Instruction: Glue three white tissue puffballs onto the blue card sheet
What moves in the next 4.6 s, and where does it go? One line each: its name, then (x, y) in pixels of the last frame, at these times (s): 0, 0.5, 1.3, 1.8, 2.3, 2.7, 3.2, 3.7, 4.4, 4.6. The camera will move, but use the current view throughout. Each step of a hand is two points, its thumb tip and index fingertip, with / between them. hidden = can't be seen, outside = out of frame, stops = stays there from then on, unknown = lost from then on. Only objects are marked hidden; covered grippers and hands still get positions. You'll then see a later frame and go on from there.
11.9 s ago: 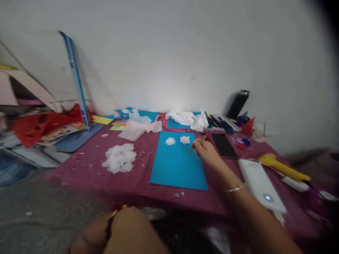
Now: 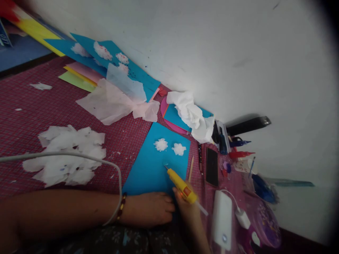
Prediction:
pointed wooden stick: (191, 170) (191, 170) (191, 170) (191, 170) (191, 170) (191, 170) (191, 170) (191, 170) (195, 180) (187, 176)
yellow hot glue gun: (182, 186) (184, 186) outside (246, 196) (241, 196) (244, 202) stops
right hand: (174, 187)/(177, 191) (179, 189)/(180, 190) outside (246, 203)/(249, 198) (245, 205)/(244, 195) (253, 228)/(253, 236) (172, 202)/(170, 201) (191, 173)/(192, 173) (194, 184)/(193, 179) (189, 179)/(187, 168)

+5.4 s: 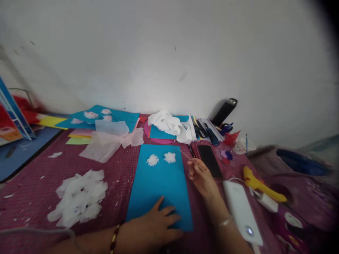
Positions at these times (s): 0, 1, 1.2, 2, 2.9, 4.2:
pointed wooden stick: (192, 161) (188, 170) (188, 170) (188, 170) (190, 167) (173, 174)
left hand: (173, 244)/(183, 235) (169, 214)/(176, 211) (169, 216)/(175, 212) (169, 216)/(173, 212) (169, 216)/(174, 211) (168, 211)/(176, 210)
right hand: (195, 166)/(193, 161) (202, 161)/(214, 155) (201, 158)/(214, 153) (202, 160)/(213, 152) (192, 170)/(191, 166) (176, 167)/(174, 173)

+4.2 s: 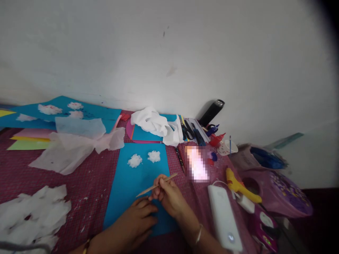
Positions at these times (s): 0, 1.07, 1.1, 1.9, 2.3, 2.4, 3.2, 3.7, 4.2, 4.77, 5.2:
pointed wooden stick: (157, 186) (168, 177) (167, 179) (159, 191) (160, 190) (156, 193) (154, 199) (155, 201) (153, 201) stops
left hand: (149, 229)/(159, 226) (141, 198)/(140, 203) (140, 196)/(140, 202) (145, 209)/(152, 199) (144, 215)/(155, 199) (142, 214)/(153, 205) (140, 211)/(148, 212) (141, 211)/(146, 212) (139, 210)/(149, 207) (142, 216)/(150, 213) (140, 211)/(150, 209)
right hand: (161, 178)/(157, 184) (164, 177)/(162, 177) (162, 179)/(159, 180) (153, 196)/(148, 196) (155, 195)/(153, 201) (153, 198)/(154, 206) (150, 205)/(153, 210) (148, 207)/(152, 210) (149, 202)/(152, 210) (151, 210)/(154, 213) (150, 202)/(152, 211)

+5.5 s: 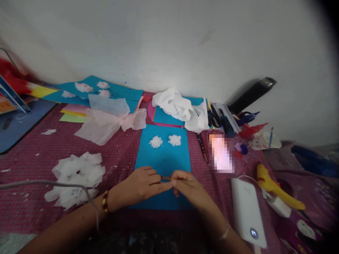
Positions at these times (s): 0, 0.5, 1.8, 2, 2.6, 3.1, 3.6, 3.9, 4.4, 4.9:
pointed wooden stick: (174, 180) (179, 174) (175, 177) (176, 178) (172, 178) (179, 170) (174, 174) (171, 179) (170, 182) (169, 183)
left hand: (162, 186)/(172, 185) (165, 189)/(177, 179) (167, 182)/(171, 178) (166, 182)/(169, 183) (158, 178)/(157, 186) (159, 170)/(153, 185) (164, 181)/(167, 187) (165, 180)/(160, 189) (161, 175)/(154, 188) (160, 176)/(160, 188)
right hand: (170, 180)/(174, 188) (176, 174)/(176, 181) (171, 177)/(175, 186) (169, 178)/(175, 187) (169, 181)/(171, 190) (180, 169)/(177, 175) (172, 179)/(168, 179) (166, 184)/(163, 184) (163, 187)/(165, 189) (162, 189)/(165, 189)

